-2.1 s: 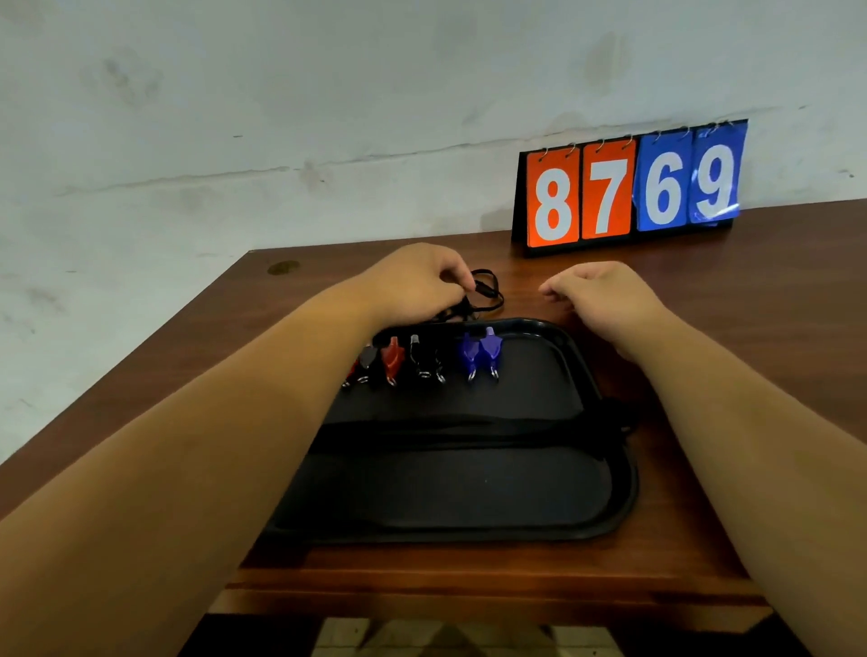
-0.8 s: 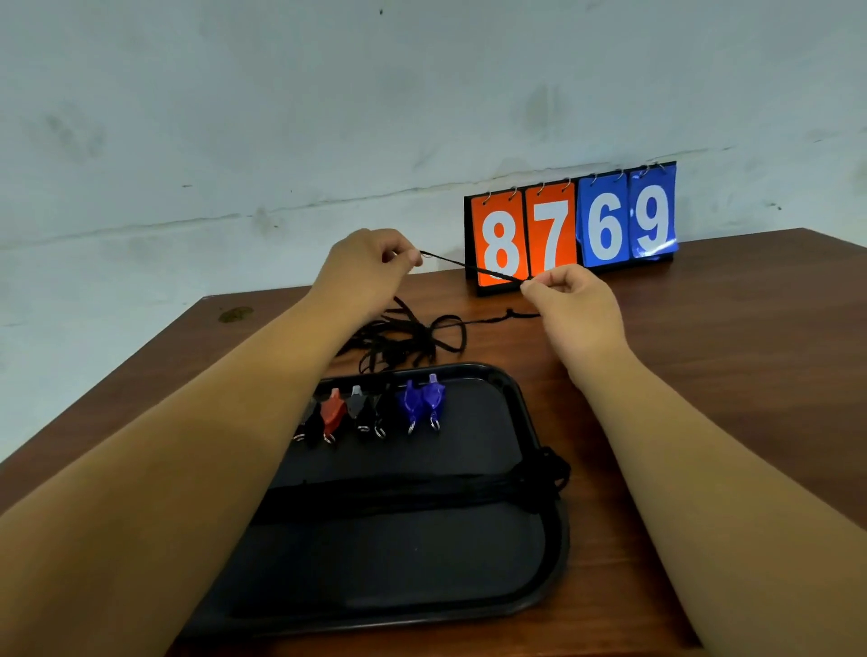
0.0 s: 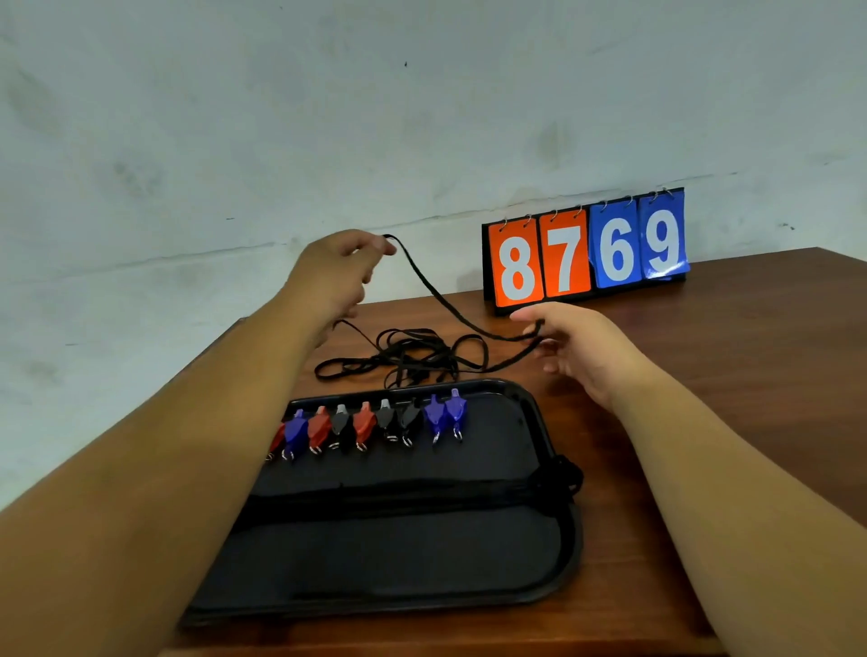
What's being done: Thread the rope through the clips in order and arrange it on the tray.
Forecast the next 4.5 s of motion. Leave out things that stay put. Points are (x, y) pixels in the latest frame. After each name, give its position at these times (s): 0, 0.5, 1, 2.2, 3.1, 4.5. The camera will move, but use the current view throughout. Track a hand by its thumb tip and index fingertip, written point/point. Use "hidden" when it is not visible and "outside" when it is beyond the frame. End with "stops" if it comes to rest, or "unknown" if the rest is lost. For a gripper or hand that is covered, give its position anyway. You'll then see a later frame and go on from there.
black lanyard cord: (461, 318) (453, 257) (410, 258) (358, 400) (355, 484) (355, 504)
left hand: (378, 240)/(394, 249) (422, 252)/(425, 256) (304, 276)/(318, 260) (144, 431)/(155, 421) (169, 486)/(188, 490) (184, 493)/(200, 486)
right hand: (528, 334)/(512, 331) (488, 266)/(469, 282) (517, 237)/(517, 255) (567, 379)/(553, 374) (551, 459)/(530, 465) (521, 472)/(510, 467)

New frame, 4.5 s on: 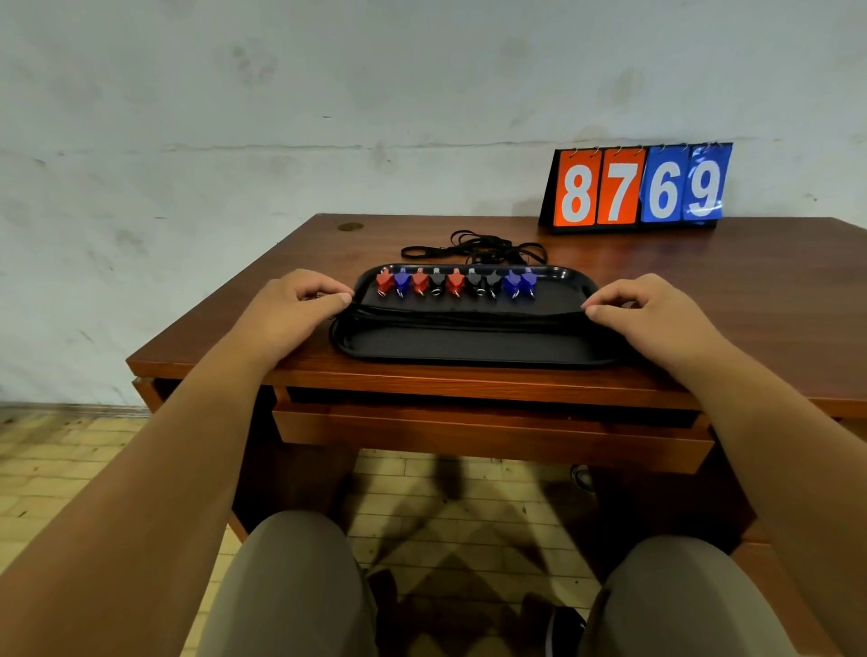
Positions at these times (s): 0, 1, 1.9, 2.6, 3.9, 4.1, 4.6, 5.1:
black lanyard cord: hidden hidden (514, 242) (554, 233) (560, 168) (552, 140) (529, 121) (497, 186)
left hand: (348, 290)/(355, 291) (364, 262)/(379, 266) (499, 229)/(511, 233) (539, 220)/(549, 221) (507, 112)/(521, 110) (489, 78)/(496, 78) (401, 34)/(411, 36) (343, 129)/(354, 121)
right hand: (593, 302)/(582, 303) (606, 272)/(592, 278) (579, 227)/(564, 220) (571, 232)/(559, 243) (609, 211)/(602, 217) (618, 197)/(609, 205) (645, 187)/(642, 194) (638, 234)/(626, 235)

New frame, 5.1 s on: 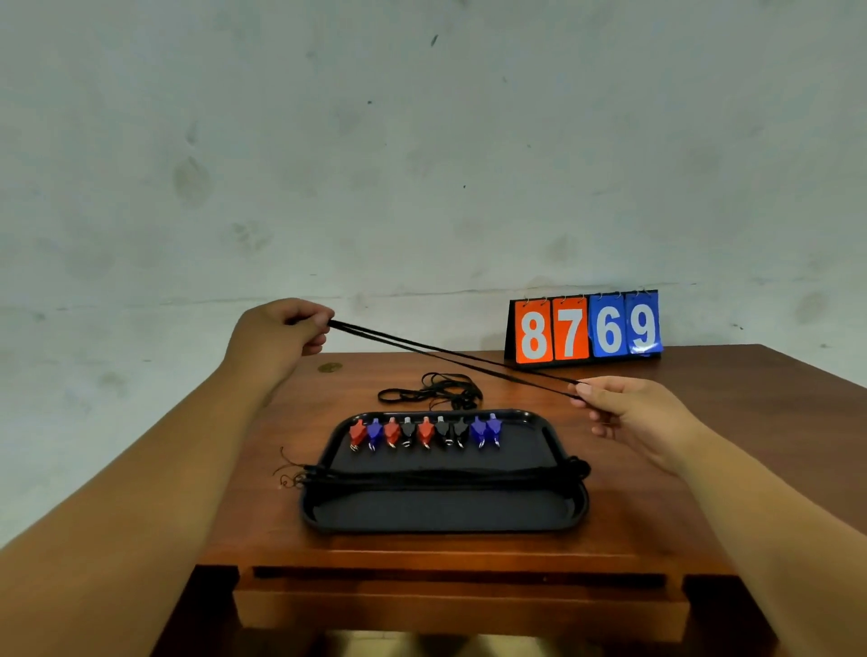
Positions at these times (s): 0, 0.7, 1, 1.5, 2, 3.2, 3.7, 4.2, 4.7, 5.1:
black lanyard cord: (454, 356) (443, 443) (437, 463) (439, 471) (438, 473) hidden hidden hidden hidden hidden
black lanyard cord: hidden hidden hidden hidden hidden hidden hidden (460, 391) (516, 383) (533, 362)
left hand: (320, 318)/(329, 312) (303, 433)/(314, 426) (300, 449)/(305, 451) (297, 452)/(305, 454) (314, 456)/(320, 445) (343, 416)/(346, 408) (420, 393)/(428, 394) (448, 398)/(446, 400) (521, 363)/(523, 363) (506, 350)/(508, 353)
right hand: (581, 392)/(572, 392) (584, 431)/(571, 430) (577, 446)/(569, 440) (578, 455)/(566, 451) (551, 460)/(548, 440) (548, 415)/(539, 412) (534, 376)/(524, 375) (542, 382)/(531, 387) (524, 383)/(523, 359) (556, 370)/(550, 369)

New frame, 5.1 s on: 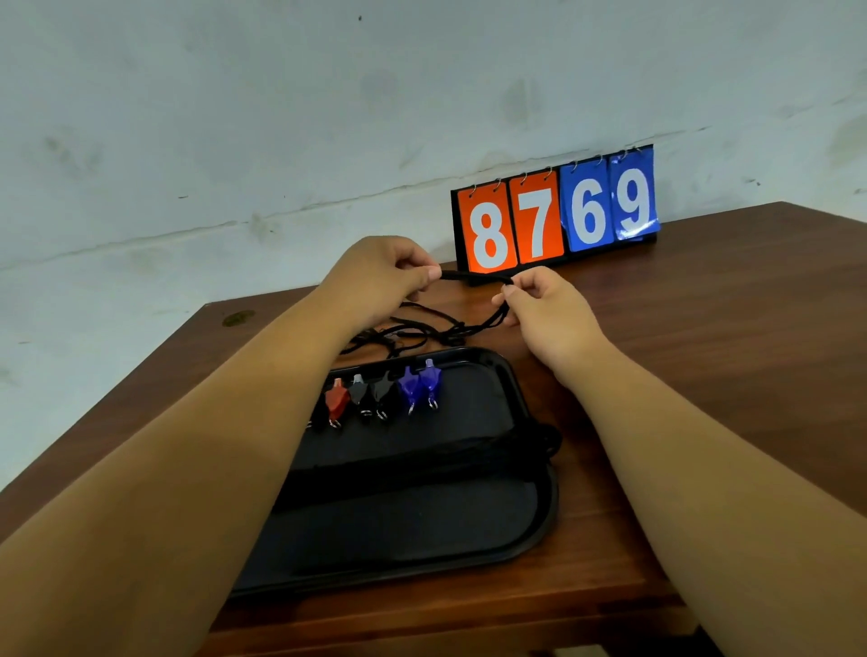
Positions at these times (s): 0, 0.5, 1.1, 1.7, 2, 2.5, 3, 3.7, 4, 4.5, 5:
black lanyard cord: (477, 278) (506, 305) (515, 299) (505, 294) (516, 302) (507, 321) (615, 322) (612, 321) (601, 323) (511, 301) (477, 248)
left hand: (434, 268)/(438, 271) (487, 337)/(491, 305) (454, 289)/(463, 287) (452, 276)/(451, 277) (460, 254)/(457, 257) (487, 274)/(486, 275) (437, 277)/(446, 257) (486, 283)/(493, 284) (466, 277)/(473, 268) (398, 166)/(399, 161) (140, 7)/(147, 0)
right hand: (511, 284)/(504, 284) (558, 252)/(552, 249) (613, 268)/(607, 264) (565, 291)/(577, 288) (565, 289)/(608, 272) (498, 286)/(488, 288) (511, 282)/(502, 291) (502, 291)/(492, 309) (504, 279)/(479, 294) (440, 162)/(415, 186) (354, 52)/(326, 81)

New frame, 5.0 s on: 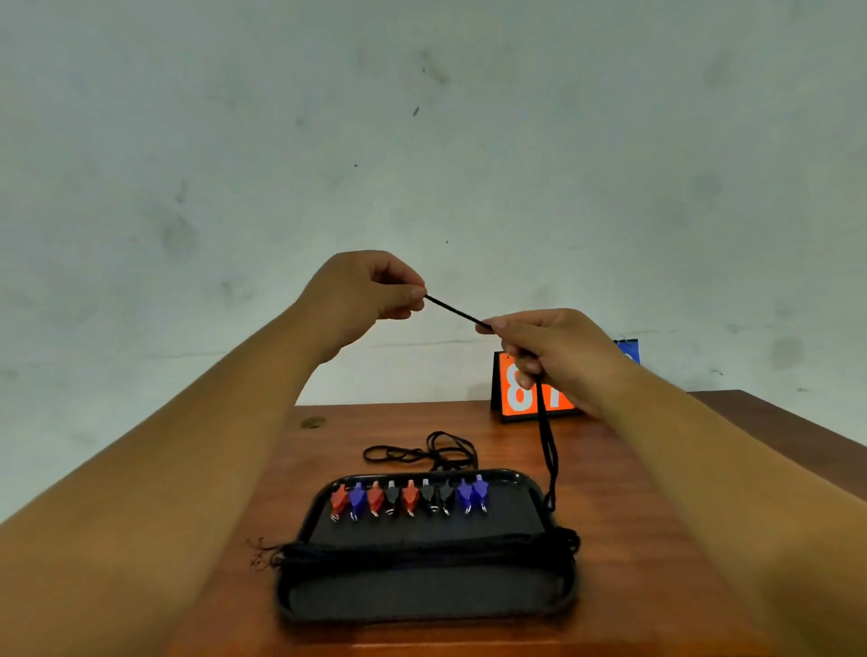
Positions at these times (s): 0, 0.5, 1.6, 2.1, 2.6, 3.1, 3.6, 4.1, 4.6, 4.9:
black lanyard cord: (542, 410) (461, 364) (417, 521) (416, 540) (423, 543) (426, 544) hidden hidden hidden hidden
left hand: (414, 296)/(414, 291) (338, 335)/(340, 332) (286, 524)/(292, 522) (284, 539)/(291, 538) (288, 531)/(299, 534) (285, 519)/(292, 518) (294, 507)/(302, 505) (356, 455)/(369, 456) (423, 451)/(434, 450) (436, 456)/(439, 456)
right hand: (498, 324)/(483, 331) (498, 363)/(484, 377) (536, 505)/(534, 509) (528, 521)/(530, 524) (540, 515)/(531, 509) (555, 501)/(540, 508) (562, 486)/(544, 491) (529, 456)/(514, 462) (486, 448)/(475, 443) (456, 457)/(450, 450)

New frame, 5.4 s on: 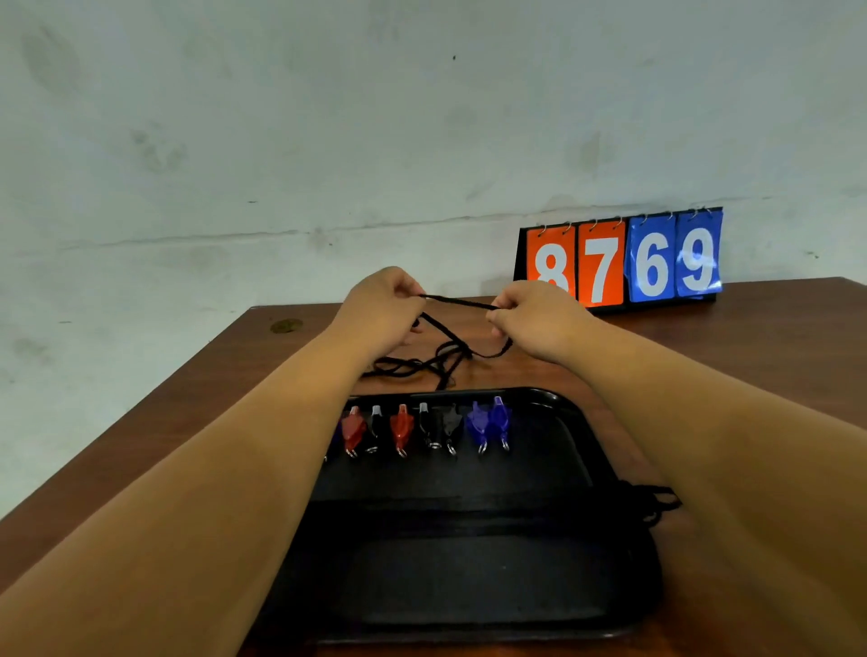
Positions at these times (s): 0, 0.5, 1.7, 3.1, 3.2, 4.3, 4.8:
black lanyard cord: (459, 303) (463, 255) outside (432, 214) (439, 230) (473, 374) (454, 448)
left hand: (416, 297)/(421, 295) (360, 241)/(366, 238) outside (232, 343)/(250, 312) (236, 357)/(256, 327) (255, 451)/(281, 463) (222, 480)/(229, 478)
right hand: (494, 309)/(491, 324) (553, 273)/(550, 288) outside (659, 103)/(641, 124) (666, 138)/(652, 154) (691, 306)/(681, 306) (679, 418)/(658, 404)

